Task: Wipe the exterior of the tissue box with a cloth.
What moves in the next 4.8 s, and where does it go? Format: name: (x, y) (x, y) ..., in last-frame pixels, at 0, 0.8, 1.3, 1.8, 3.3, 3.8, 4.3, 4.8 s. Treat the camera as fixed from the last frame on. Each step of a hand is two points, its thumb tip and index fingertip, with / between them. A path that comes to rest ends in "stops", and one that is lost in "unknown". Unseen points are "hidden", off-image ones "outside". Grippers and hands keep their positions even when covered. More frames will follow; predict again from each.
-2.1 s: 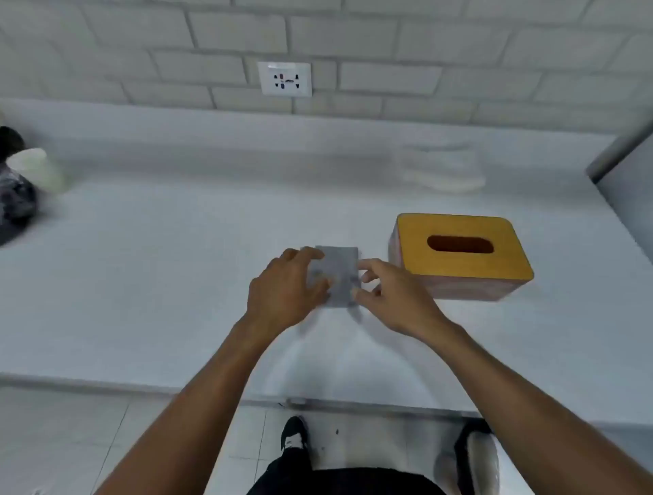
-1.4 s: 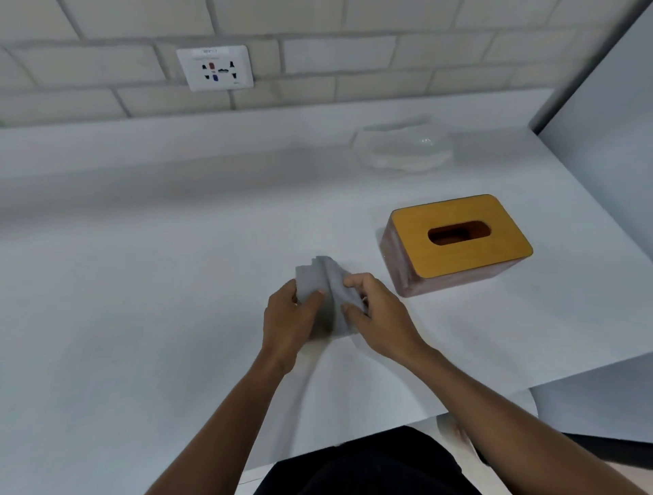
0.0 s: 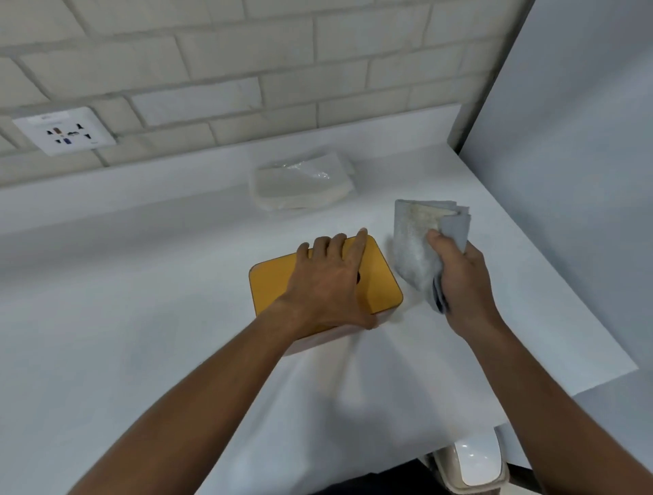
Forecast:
gray cleaning cloth: (428, 241) (325, 210) (272, 224) (258, 219) (262, 218) (256, 219) (279, 220) (276, 232)
brown tissue box with wooden lid: (326, 291) (271, 272) (268, 274) (271, 274) (278, 278) (280, 278) (278, 280) (273, 282)
left hand: (381, 325)/(361, 229) (254, 294)/(210, 202) (263, 298)/(222, 197) (272, 290)/(227, 198) (282, 289)/(220, 200) (284, 291)/(222, 200) (284, 293)/(220, 200) (279, 293)/(215, 198)
right hand: (430, 231)/(417, 233) (324, 209)/(309, 202) (264, 234)/(251, 197) (249, 227)/(231, 200) (257, 227)/(234, 208) (253, 231)/(230, 211) (272, 233)/(255, 212) (274, 242)/(260, 216)

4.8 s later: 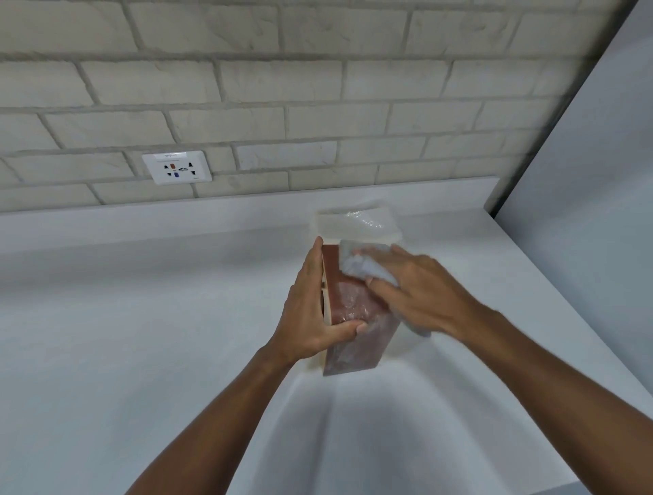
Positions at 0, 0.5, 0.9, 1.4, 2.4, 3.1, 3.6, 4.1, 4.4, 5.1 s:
gray cleaning cloth: (369, 265) (352, 259) (354, 264) (381, 258) (361, 287) (371, 292) (385, 287) (372, 315) (392, 312) (412, 315)
right hand: (370, 273)/(353, 251) (352, 267)/(331, 257) (345, 275)/(323, 263) (381, 265)/(362, 251) (356, 307)/(335, 273) (373, 312)/(349, 281) (384, 302)/(362, 273) (368, 341)/(348, 306) (392, 332)/(378, 301) (415, 321)/(397, 288)

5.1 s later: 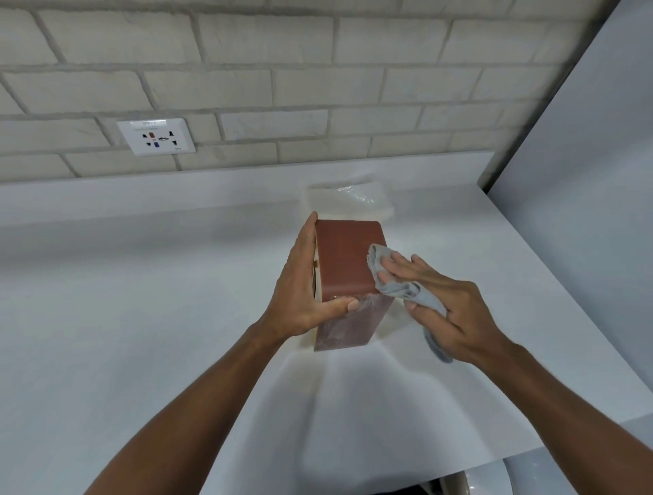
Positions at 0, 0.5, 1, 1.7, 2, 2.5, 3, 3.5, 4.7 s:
gray cleaning cloth: (403, 289) (399, 272) (392, 260) (375, 235) (364, 260) (372, 270) (367, 278) (382, 264) (413, 245)
left hand: (366, 291)/(315, 212) (361, 296)/(315, 213) (362, 295)/(316, 214) (364, 293)/(314, 213) (357, 296)/(314, 215) (362, 298)/(314, 213) (358, 294)/(314, 215) (362, 296)/(315, 213) (356, 244)/(321, 191)
right hand: (406, 295)/(388, 262) (398, 278)/(381, 249) (389, 267)/(375, 233) (371, 239)/(351, 220) (362, 280)/(336, 256) (376, 288)/(350, 261) (361, 305)/(341, 269) (379, 277)/(363, 241) (404, 241)/(387, 224)

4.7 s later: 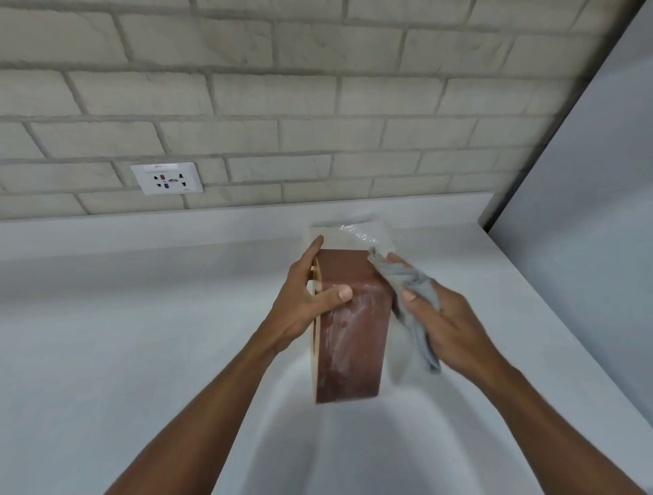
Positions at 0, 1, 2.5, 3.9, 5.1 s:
gray cleaning cloth: (412, 296) (371, 294) (351, 286) (364, 322) (369, 302)
brown tissue box with wooden lid: (350, 325) (344, 319) (343, 324) (339, 328) (351, 339)
left hand: (356, 294)/(322, 236) (349, 316)/(327, 250) (349, 323)/(323, 251) (322, 281)/(334, 263) (307, 264)/(326, 266)
right hand: (403, 292)/(386, 274) (364, 313)/(363, 274) (345, 304)/(349, 259) (351, 339)/(361, 299) (358, 297)/(351, 273)

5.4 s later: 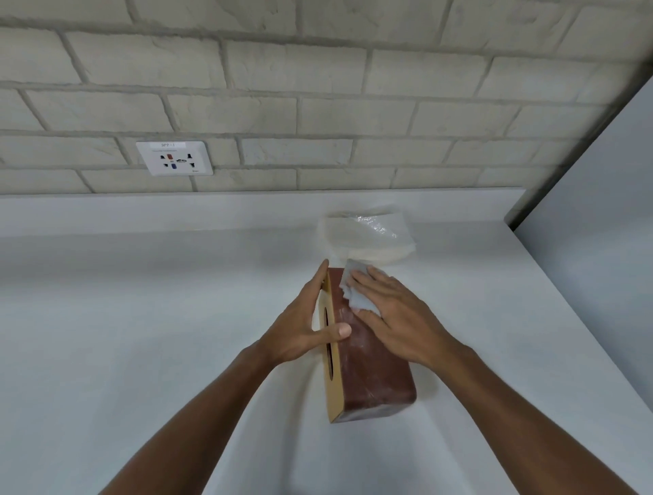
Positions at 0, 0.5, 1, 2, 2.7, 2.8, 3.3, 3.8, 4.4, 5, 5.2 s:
gray cleaning cloth: (360, 289) (363, 306) (362, 299) (375, 308) (373, 337) (382, 329) (382, 338) (376, 290) (384, 295) (376, 322) (384, 305)
left hand: (354, 323)/(328, 262) (351, 319)/(328, 260) (350, 318)/(326, 262) (356, 366)/(334, 277) (356, 368)/(339, 280) (358, 372)/(351, 284) (361, 382)/(344, 271) (360, 384)/(338, 263) (373, 369)/(329, 263) stops
right hand: (357, 303)/(350, 272) (363, 326)/(346, 298) (357, 316)/(342, 293) (376, 323)/(362, 293) (370, 364)/(355, 327) (383, 348)/(367, 315) (382, 361)/(367, 327) (373, 298)/(362, 274) (380, 300)/(374, 273) (377, 333)/(362, 313) (384, 315)/(375, 287)

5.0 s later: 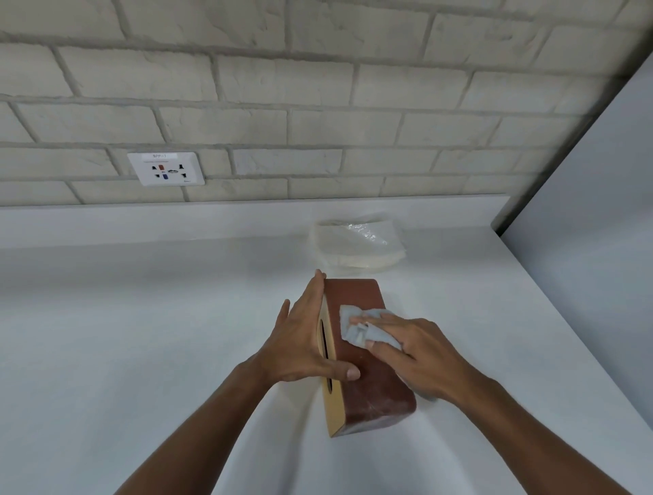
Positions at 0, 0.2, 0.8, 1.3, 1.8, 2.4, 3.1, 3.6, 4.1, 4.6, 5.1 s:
gray cleaning cloth: (367, 328) (375, 311) (374, 328) (373, 313) (367, 313) (373, 328) (365, 380) (370, 374) (393, 396) (385, 428) (411, 394)
brown tissue box with wooden lid: (364, 357) (363, 358) (364, 361) (364, 362) (364, 363) (366, 369) stops
left hand: (363, 368)/(319, 270) (362, 370)/(319, 271) (363, 371)/(323, 274) (360, 374)/(324, 274) (359, 373)/(325, 274) (354, 405)/(332, 291) (351, 408)/(333, 292) (350, 406)/(335, 299) (348, 355)/(338, 301) stops
right hand: (368, 339)/(353, 320) (375, 321)/(366, 293) (377, 340)/(369, 308) (375, 321)/(367, 300) (367, 319)/(357, 303) (368, 344)/(358, 314) (360, 407)/(342, 365) (367, 403)/(349, 358) (391, 418)/(377, 373) (382, 461)/(366, 413) (410, 408)/(403, 366)

